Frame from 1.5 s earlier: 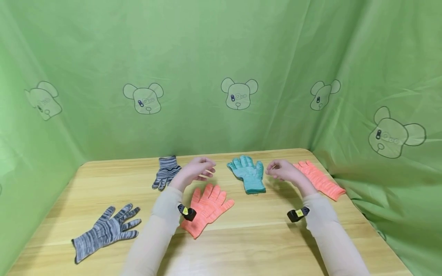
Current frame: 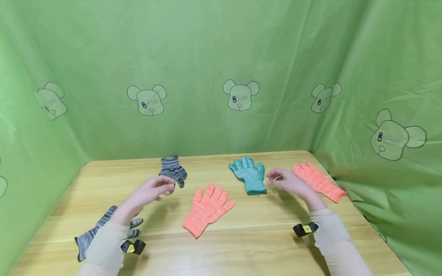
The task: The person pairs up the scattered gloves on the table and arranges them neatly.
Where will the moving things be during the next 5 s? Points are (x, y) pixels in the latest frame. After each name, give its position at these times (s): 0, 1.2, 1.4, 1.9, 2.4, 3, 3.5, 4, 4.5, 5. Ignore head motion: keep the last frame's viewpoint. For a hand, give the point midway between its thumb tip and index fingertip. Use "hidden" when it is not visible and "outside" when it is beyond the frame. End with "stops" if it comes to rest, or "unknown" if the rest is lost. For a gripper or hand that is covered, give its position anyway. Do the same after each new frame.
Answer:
left hand: (186, 183) (149, 202) (143, 205) (136, 209) (136, 211) (137, 210) (143, 206) (151, 202) (163, 196) (177, 193)
right hand: (277, 178) (243, 179) (238, 179) (228, 185) (222, 194) (220, 190) (222, 187) (230, 182) (240, 178) (252, 175)

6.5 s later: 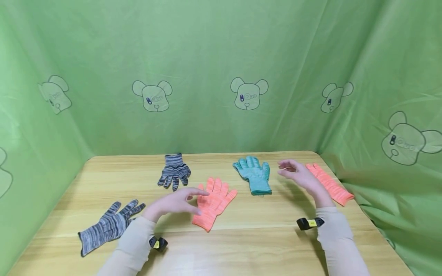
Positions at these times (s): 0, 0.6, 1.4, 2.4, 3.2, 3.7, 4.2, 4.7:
orange knit glove: (213, 202) (213, 202) (213, 203) (210, 206) (211, 201) (213, 194) (214, 188) (214, 184)
orange knit glove: (326, 182) (326, 182) (326, 182) (319, 180) (317, 180) stops
left hand: (217, 202) (219, 207) (218, 212) (217, 212) (219, 208) (223, 202) (224, 195) (224, 191)
right hand: (288, 167) (303, 163) (320, 164) (326, 177) unknown

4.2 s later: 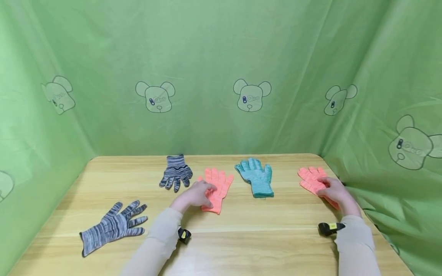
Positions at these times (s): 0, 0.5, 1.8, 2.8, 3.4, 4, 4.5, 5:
orange knit glove: (318, 183) (317, 183) (313, 184) (314, 179) (314, 176) (313, 174) (310, 171) (306, 167)
left hand: (225, 197) (226, 193) (226, 189) stops
right hand: (328, 184) (327, 185) (324, 186) (324, 177) (323, 174) (323, 172) (319, 169) (316, 166)

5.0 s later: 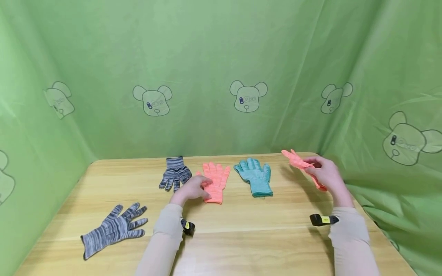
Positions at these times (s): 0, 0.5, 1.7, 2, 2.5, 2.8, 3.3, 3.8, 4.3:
orange knit glove: (303, 166) (295, 163) (272, 162) (265, 161) (255, 161) (250, 161) (240, 162) (233, 162) (227, 163)
left hand: (223, 188) (223, 188) (223, 189) (223, 188) (223, 189) (223, 188) (224, 186) (225, 180) (227, 169)
right hand: (314, 164) (306, 161) (283, 159) (277, 159) (268, 159) (262, 159) (252, 160) (246, 160) (240, 161)

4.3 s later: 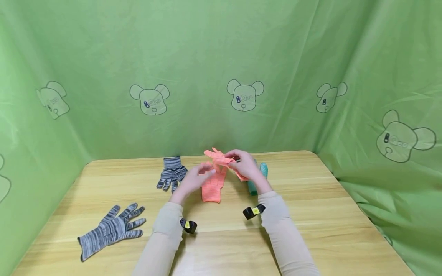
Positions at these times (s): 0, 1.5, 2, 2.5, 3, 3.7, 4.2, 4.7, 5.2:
orange knit glove: (224, 162) (209, 167) (209, 167) (210, 169) (212, 172) (211, 173) (211, 173) (211, 175) (211, 176)
left hand: (225, 167) (218, 162) (216, 162) (218, 166) (217, 167) (212, 168) (210, 166) stops
right hand: (237, 159) (222, 164) (224, 162) (228, 161) (229, 163) (230, 164) (231, 166) (231, 168) (232, 173)

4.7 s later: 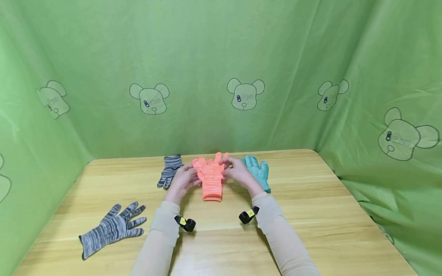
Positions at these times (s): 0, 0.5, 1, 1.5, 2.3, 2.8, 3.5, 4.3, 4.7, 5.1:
left hand: (209, 167) (208, 168) (211, 168) (210, 170) (210, 171) (212, 177) (212, 179) (214, 175) (217, 181) (216, 180)
right hand: (231, 167) (233, 172) (232, 173) (232, 172) (233, 173) (235, 176) (236, 177) (237, 175) (235, 179) (236, 179)

